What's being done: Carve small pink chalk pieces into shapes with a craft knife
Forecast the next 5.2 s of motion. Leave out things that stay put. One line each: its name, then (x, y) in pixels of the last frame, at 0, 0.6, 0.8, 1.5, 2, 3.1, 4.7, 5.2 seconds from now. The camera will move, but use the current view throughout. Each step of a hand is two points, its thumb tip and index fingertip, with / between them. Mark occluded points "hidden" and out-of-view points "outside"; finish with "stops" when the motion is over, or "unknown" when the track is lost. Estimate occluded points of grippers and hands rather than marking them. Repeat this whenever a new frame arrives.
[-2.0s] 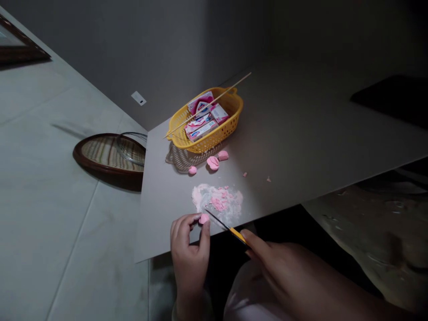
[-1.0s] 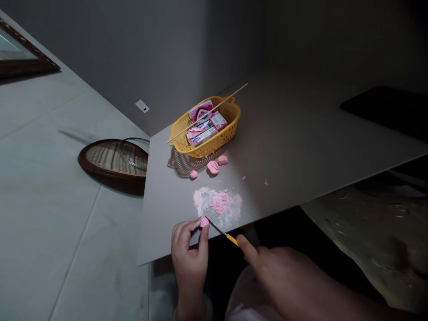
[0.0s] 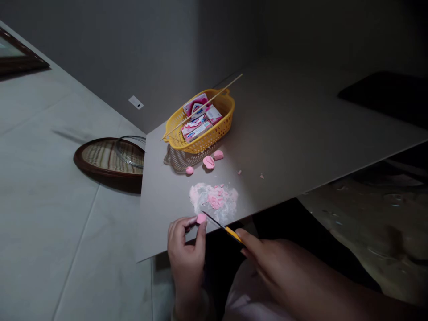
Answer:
small pink chalk piece: (201, 218) (201, 219) (200, 218) (198, 216) (182, 219) (193, 222) (202, 219) (202, 219)
yellow-handled craft knife: (231, 233) (229, 232) (228, 232) (235, 227) (235, 223) (237, 228) (234, 234) (232, 234)
left hand: (201, 223)/(198, 222) (202, 222)/(200, 225) (201, 221)/(199, 225) (199, 217)/(195, 215) (180, 226)/(180, 216) (197, 225)/(189, 221) (205, 223)/(201, 221) (204, 223)/(202, 220)
right hand: (254, 257)/(235, 247) (257, 263)/(235, 257) (257, 256)/(234, 248) (256, 249)/(241, 244) (251, 241)/(238, 239) (252, 246)/(237, 243) (258, 259)/(236, 249) (260, 271)/(232, 239)

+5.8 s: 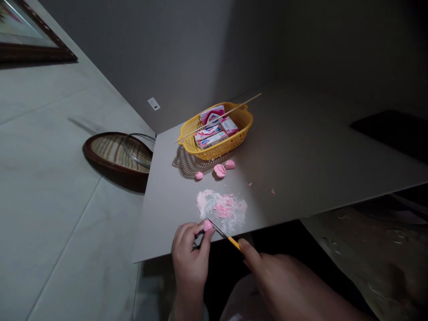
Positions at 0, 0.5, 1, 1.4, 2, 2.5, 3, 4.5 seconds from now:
left hand: (209, 228)/(207, 229) (208, 230)/(205, 228) (208, 231)/(206, 229) (208, 230)/(207, 228) (207, 231)/(203, 221) (207, 229)/(205, 225) stops
right hand: (270, 289)/(238, 251) (256, 268)/(240, 264) (250, 266)/(240, 274) (247, 268)/(235, 270) (253, 258)/(240, 258) (253, 273)/(239, 271) (261, 275)/(240, 264) (258, 284)/(238, 263)

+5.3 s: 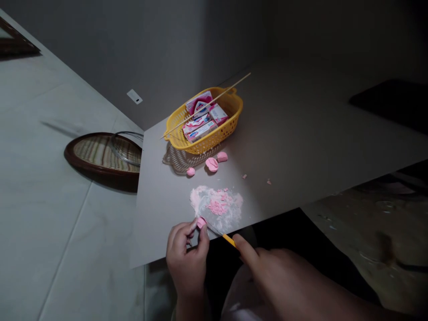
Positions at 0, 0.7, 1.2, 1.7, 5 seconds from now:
small pink chalk piece: (201, 223) (199, 233) (195, 223) (204, 220) (180, 223)
yellow-handled craft knife: (229, 240) (240, 234) (239, 239) (240, 235) (285, 173)
left hand: (201, 225)/(200, 224) (188, 231)/(191, 225) (197, 227)/(190, 222) (203, 228)/(199, 218) (183, 226)/(177, 220)
right hand: (269, 281)/(233, 249) (268, 274)/(243, 251) (272, 284)/(243, 252) (263, 257)/(244, 251) (302, 183)/(283, 175)

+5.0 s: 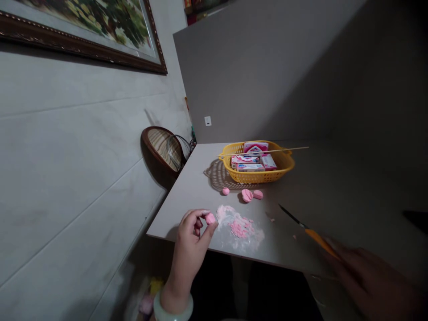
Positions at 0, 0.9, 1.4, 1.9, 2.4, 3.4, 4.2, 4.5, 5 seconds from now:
small pink chalk piece: (211, 218) (221, 236) stops
yellow-handled craft knife: (316, 238) (266, 270) (253, 268) (244, 270) (244, 271) (239, 263) (238, 267) (237, 268) (234, 264)
left hand: (213, 222)/(209, 215) (223, 241)/(224, 233) (218, 239)/(220, 230) (218, 236)/(215, 231) (222, 237)/(220, 232) (222, 236)/(222, 234) (220, 236)/(217, 234) stops
right hand: (331, 257)/(313, 240) (281, 295)/(262, 271) (271, 293)/(251, 270) (269, 315)/(243, 275) outside/(244, 276) outside/(241, 268) unknown

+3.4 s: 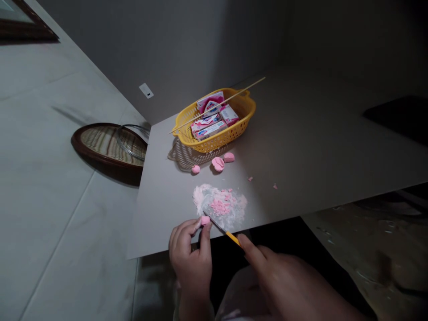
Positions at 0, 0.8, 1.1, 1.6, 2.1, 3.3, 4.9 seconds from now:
small pink chalk piece: (205, 220) (202, 225) (201, 224) (202, 223) (203, 221) (201, 223) (179, 237)
yellow-handled craft knife: (232, 237) (231, 242) (231, 244) (228, 239) (241, 231) (239, 235) hidden
left hand: (205, 224)/(204, 223) (202, 227)/(199, 226) (202, 226)/(199, 226) (202, 225)/(200, 226) (202, 226)/(199, 221) (201, 226)/(197, 220) (181, 242)/(176, 228)

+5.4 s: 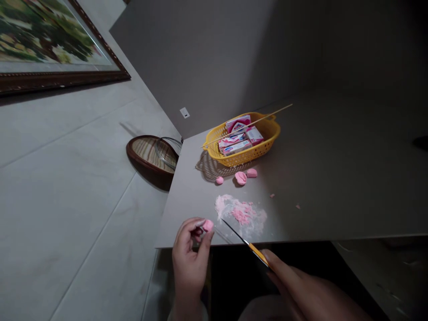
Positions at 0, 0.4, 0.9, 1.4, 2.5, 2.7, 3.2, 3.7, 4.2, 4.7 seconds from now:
small pink chalk piece: (208, 226) (206, 224) (216, 226) (219, 225) (227, 226) stops
left hand: (208, 229)/(203, 224) (204, 225)/(204, 219) (217, 228)/(214, 227) (219, 227)/(218, 225) (224, 228)/(224, 225) (225, 228)/(224, 226) (223, 229)/(223, 225) (224, 229)/(224, 225) (224, 229)/(224, 227) (225, 230)/(222, 229)

